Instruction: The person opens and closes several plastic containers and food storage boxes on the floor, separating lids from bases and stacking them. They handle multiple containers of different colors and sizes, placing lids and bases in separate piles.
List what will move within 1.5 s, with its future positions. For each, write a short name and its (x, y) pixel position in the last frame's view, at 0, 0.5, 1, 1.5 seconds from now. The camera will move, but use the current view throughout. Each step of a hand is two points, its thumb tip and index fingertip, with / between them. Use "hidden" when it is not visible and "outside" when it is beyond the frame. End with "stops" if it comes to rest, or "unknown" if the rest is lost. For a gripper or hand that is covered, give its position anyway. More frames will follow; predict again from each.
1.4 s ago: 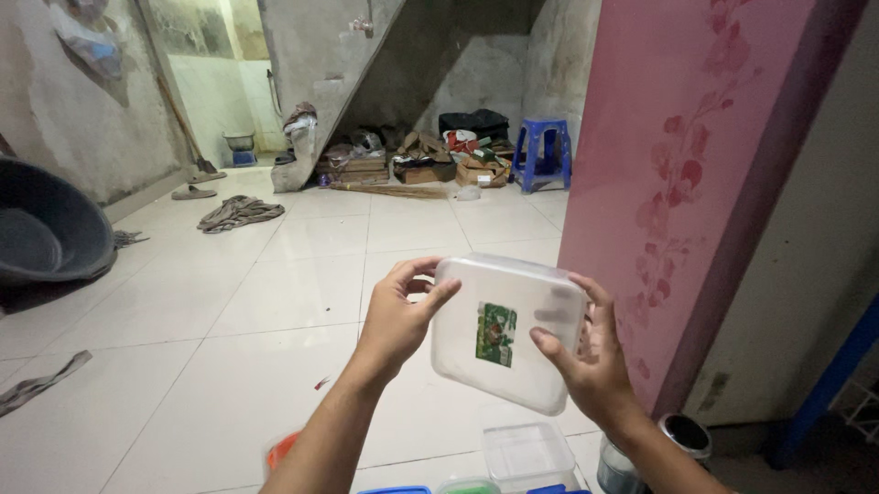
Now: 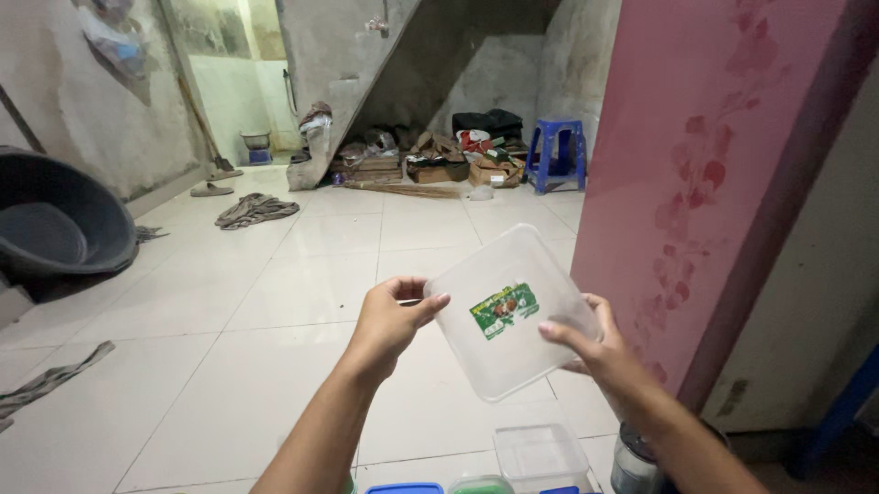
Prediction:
clear square plastic container with green label: (511, 313) (513, 330) (517, 332) (553, 291)
left hand: (441, 296)/(433, 291) (459, 297)/(441, 284) (466, 292)/(453, 268) (482, 315)/(463, 282)
right hand: (548, 330)/(579, 298) (535, 337)/(580, 294) (540, 338)/(572, 305) (570, 318)/(595, 301)

